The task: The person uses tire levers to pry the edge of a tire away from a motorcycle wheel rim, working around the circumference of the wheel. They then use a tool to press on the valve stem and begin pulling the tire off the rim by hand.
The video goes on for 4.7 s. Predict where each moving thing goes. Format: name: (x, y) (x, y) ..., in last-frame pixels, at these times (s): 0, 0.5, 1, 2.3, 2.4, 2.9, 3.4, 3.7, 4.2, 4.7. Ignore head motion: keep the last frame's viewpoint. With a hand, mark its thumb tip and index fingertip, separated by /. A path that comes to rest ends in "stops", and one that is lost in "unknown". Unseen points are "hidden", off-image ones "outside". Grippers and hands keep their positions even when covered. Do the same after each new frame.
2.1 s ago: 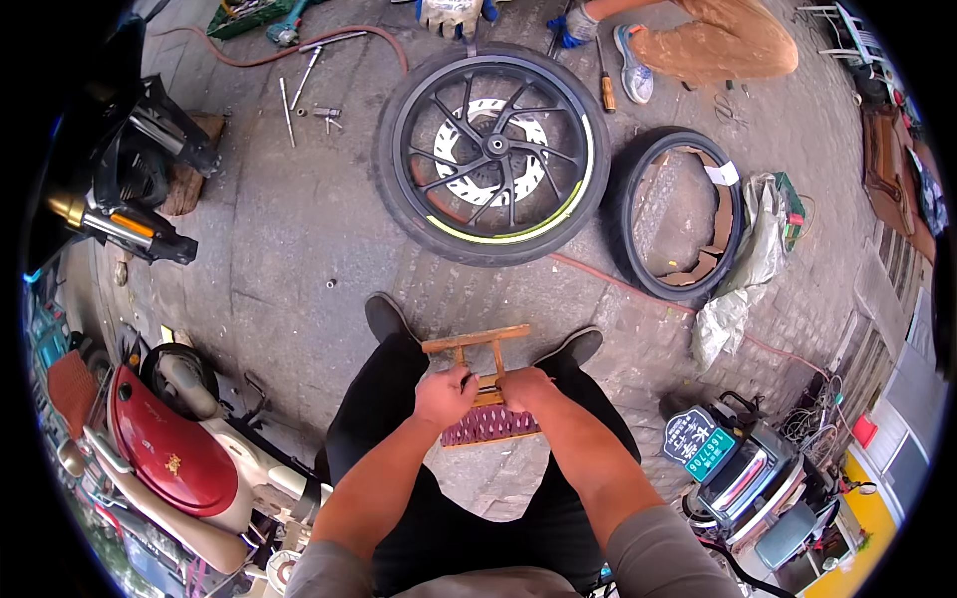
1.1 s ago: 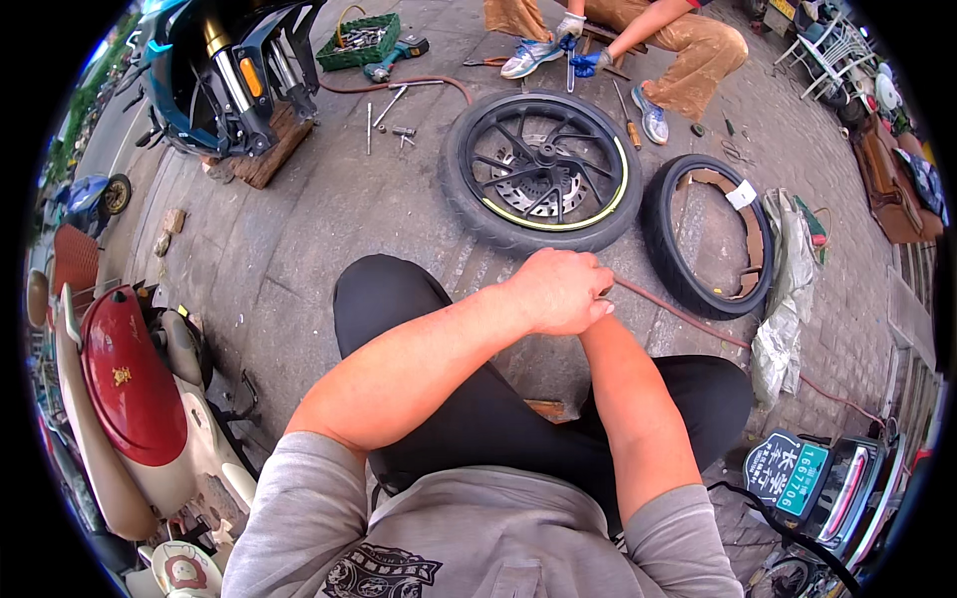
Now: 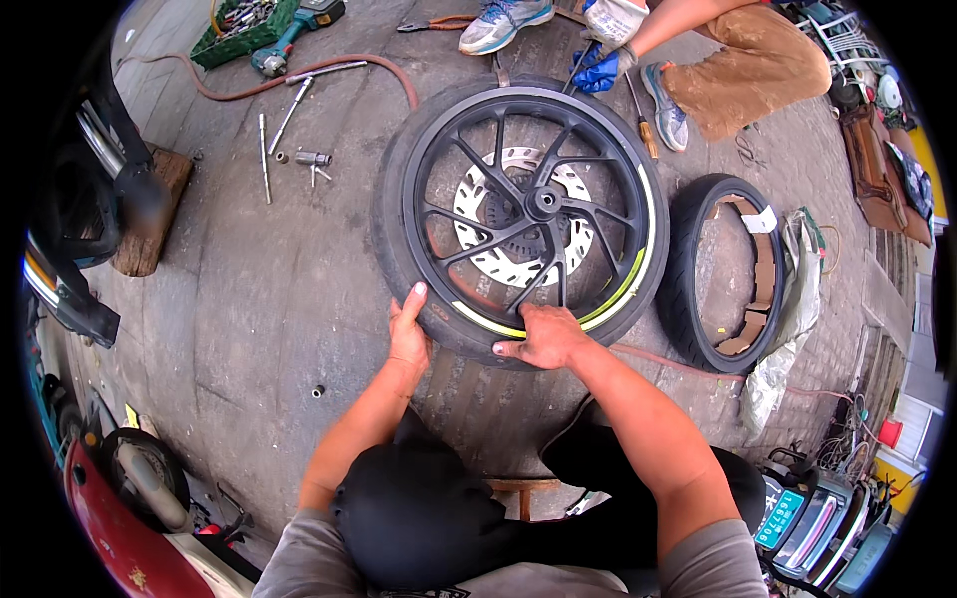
left hand: (419, 283)/(423, 273) (424, 282)/(419, 272) (413, 282)/(401, 280) (401, 259)/(370, 257) (399, 261)/(369, 258) (396, 260)/(371, 256) (396, 261)/(369, 258) (397, 261)/(370, 259) (390, 258)/(368, 259) (401, 262)/(372, 268)
right hand: (497, 349)/(530, 322) (497, 351)/(531, 323) (603, 287)/(627, 268) (639, 277)/(643, 292) stops

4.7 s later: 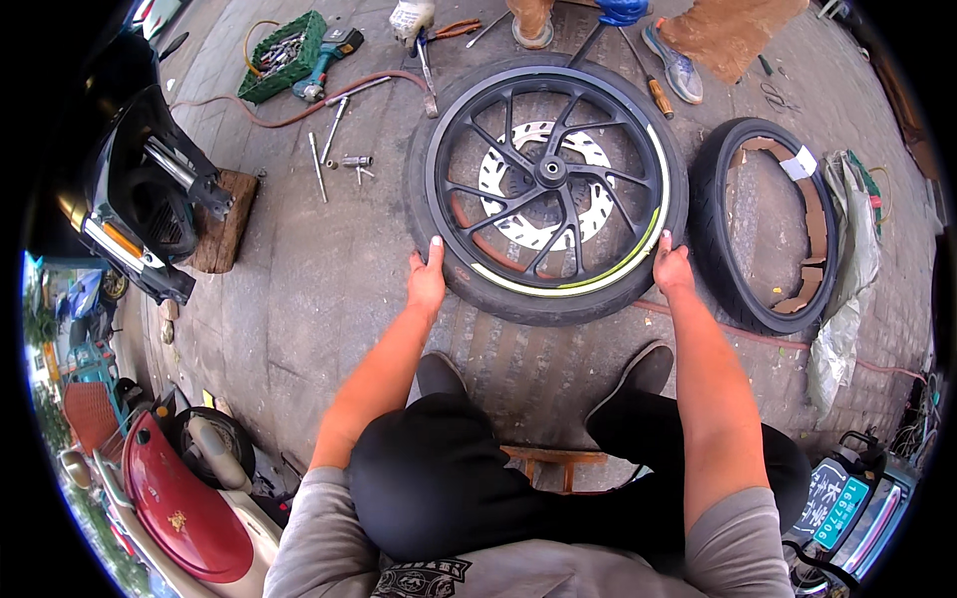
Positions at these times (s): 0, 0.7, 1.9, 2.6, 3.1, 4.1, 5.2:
motorcycle wheel with tire and yellow rim stripe: (549, 179) (567, 215) (567, 215) (567, 215) (567, 215) (567, 215) (549, 200)
left hand: (435, 238)/(417, 251) (329, 329)/(347, 323) (590, 448)/(581, 405) (582, 426)/(559, 388) (592, 428)/(568, 391) (594, 431)/(569, 393) (486, 326)/(490, 268)
right hand: (664, 230)/(679, 250) (623, 501)/(627, 458) (684, 388)/(682, 343) (678, 344)/(685, 311) (684, 349)/(692, 323) (673, 352)/(681, 325) (546, 341)/(558, 289)

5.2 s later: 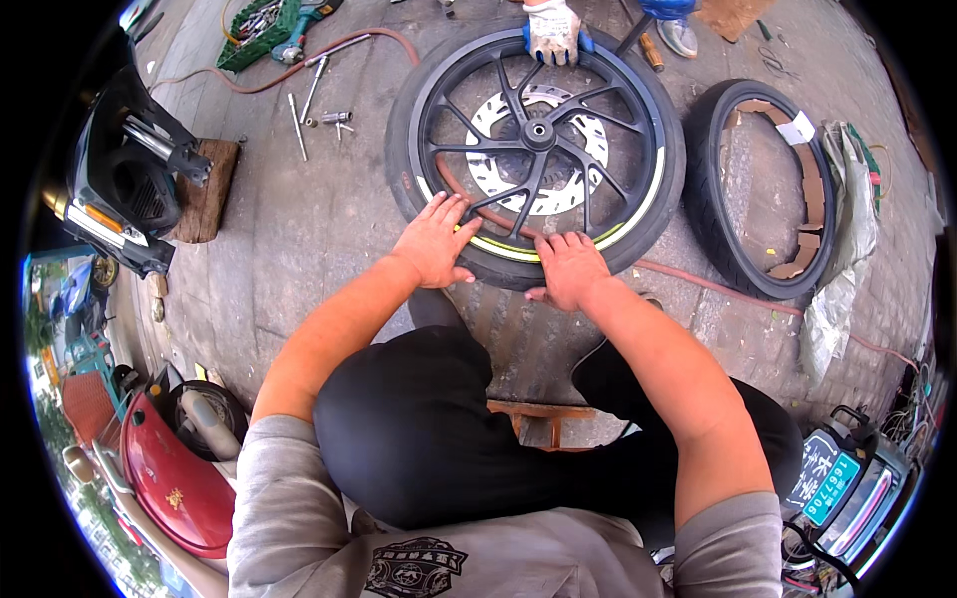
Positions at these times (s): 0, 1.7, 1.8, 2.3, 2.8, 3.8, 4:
left hand: (472, 276)/(476, 217) (395, 142)/(398, 154) (400, 137)/(421, 149) (405, 131)/(403, 149) (391, 134)/(377, 152) (398, 137)/(382, 154) (402, 135)/(384, 153)
right hand: (533, 292)/(547, 239) (506, 289)/(523, 253) (519, 287)/(532, 249) (533, 290)/(541, 248) (527, 285)/(541, 251) stops

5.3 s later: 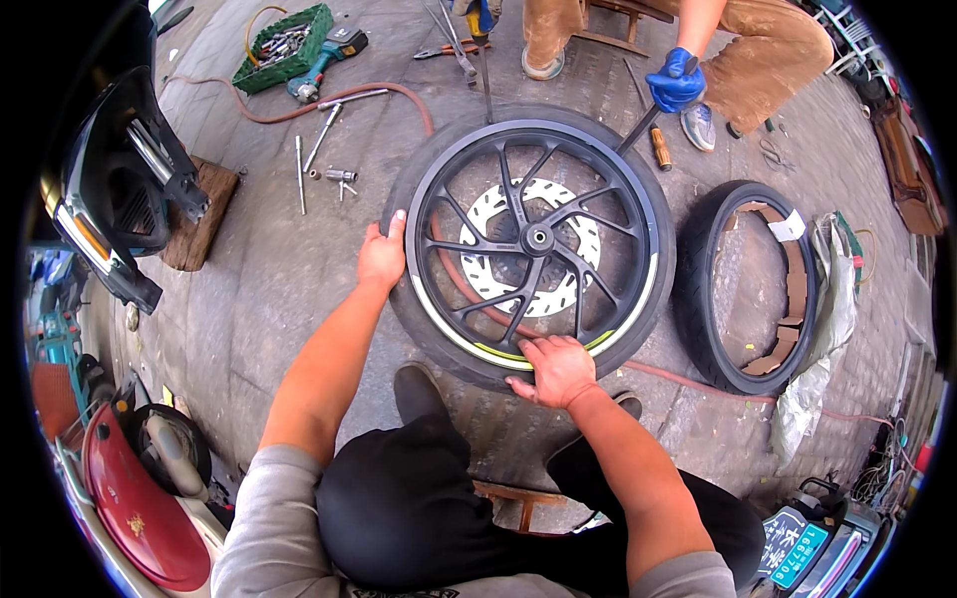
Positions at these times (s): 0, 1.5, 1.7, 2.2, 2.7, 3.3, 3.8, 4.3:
motorcycle wheel with tire and yellow rim stripe: (535, 242) (535, 247) (531, 249) (541, 231) (520, 251) (510, 254) (503, 247) (497, 245)
long screwdriver with wooden handle: (653, 129) (653, 129) (653, 129) (685, 183) (725, 281) (312, 238) (287, 234) (277, 213)
left hand: (399, 211)/(379, 223) (394, 219)/(392, 230) (388, 221)/(375, 241) (416, 204)/(401, 221) (407, 237)/(412, 241) (420, 233)/(418, 233) (421, 237)/(414, 238) (426, 241)/(412, 239)
right hand: (512, 381)/(528, 346) (648, 223)/(652, 219) (672, 177)/(687, 162) (702, 159)/(697, 163) (770, 322)/(777, 293) (409, 179)/(378, 166) (379, 170)/(361, 168) (369, 152)/(358, 157)

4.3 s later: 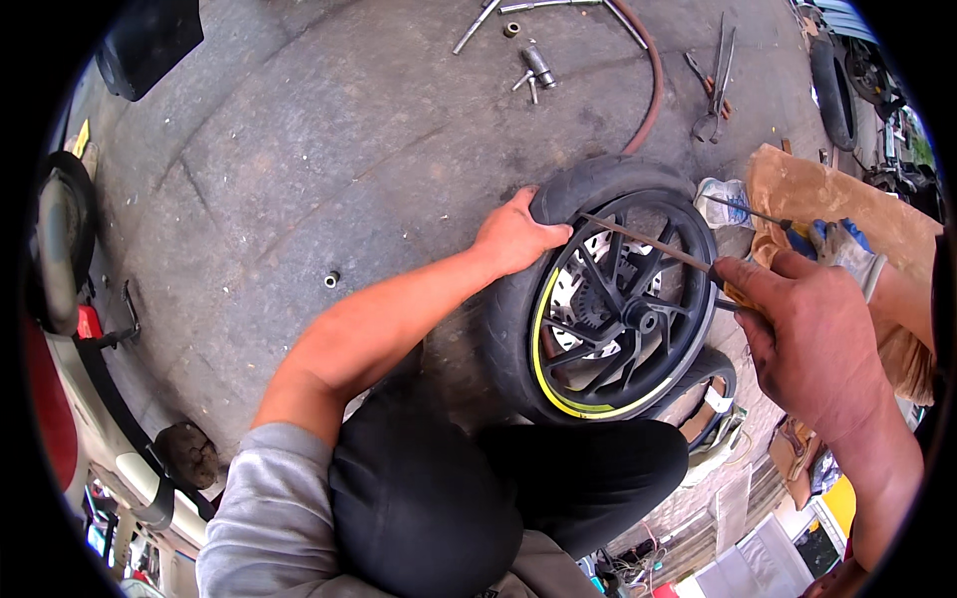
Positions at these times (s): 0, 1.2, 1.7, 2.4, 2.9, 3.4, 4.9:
motorcycle wheel with tire and yellow rim stripe: (618, 302) (606, 285) (599, 273) (590, 265) (589, 260) (583, 252) (578, 239)
long screwdriver with wooden handle: (688, 259) (630, 513) (639, 507) (645, 491) (638, 497) (637, 499) (646, 499)
left hand: (567, 232)/(529, 190) (566, 214)/(540, 189) (530, 234)/(510, 211) (521, 236)/(497, 208) (520, 234)/(489, 204) (513, 228)/(483, 204) (507, 224)/(465, 194)
right hand: (758, 317)/(737, 274) (643, 549)/(652, 523) (636, 535)/(645, 515) (644, 515)/(646, 499) (624, 524)/(631, 507) (619, 525)/(628, 508) (627, 521)/(626, 512)

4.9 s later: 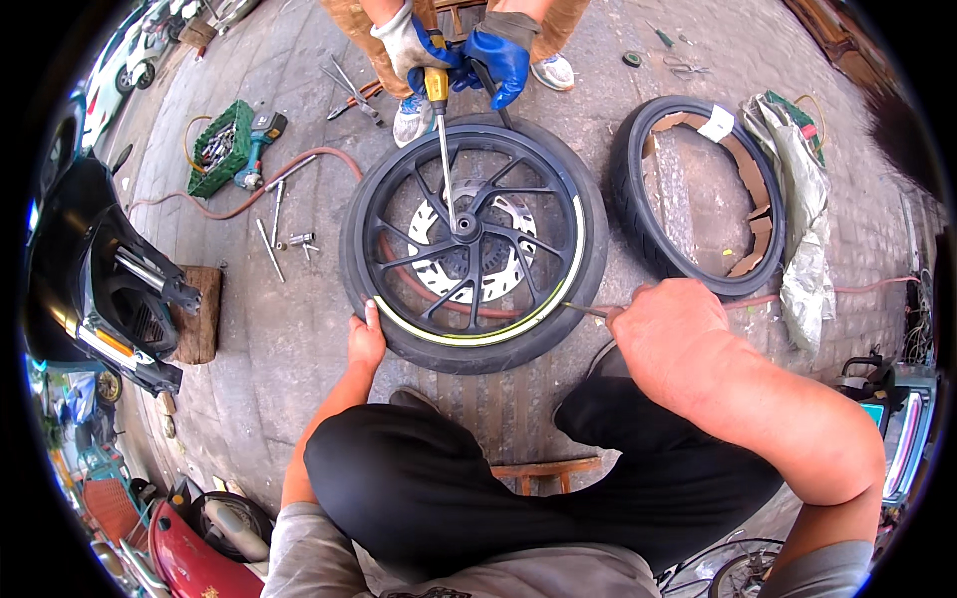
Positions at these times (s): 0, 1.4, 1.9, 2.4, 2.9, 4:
long screwdriver with wooden handle: (601, 312) (605, 304) (611, 298) (617, 314) (618, 319) (646, 135)
flat metal tire lever: (492, 90) hidden (504, 94) (498, 145) (487, 174) (485, 172)
left hand: (372, 302)/(361, 314) (475, 101)/(469, 88) (505, 108)/(482, 102) (496, 158)/(472, 169) (473, 211)/(457, 201) (473, 203)/(466, 206)
right hand: (655, 352)/(650, 343) (648, 365)/(634, 356) (653, 363)/(640, 335) (666, 370)/(650, 335) (675, 360)/(662, 334) (689, 130)/(678, 124)

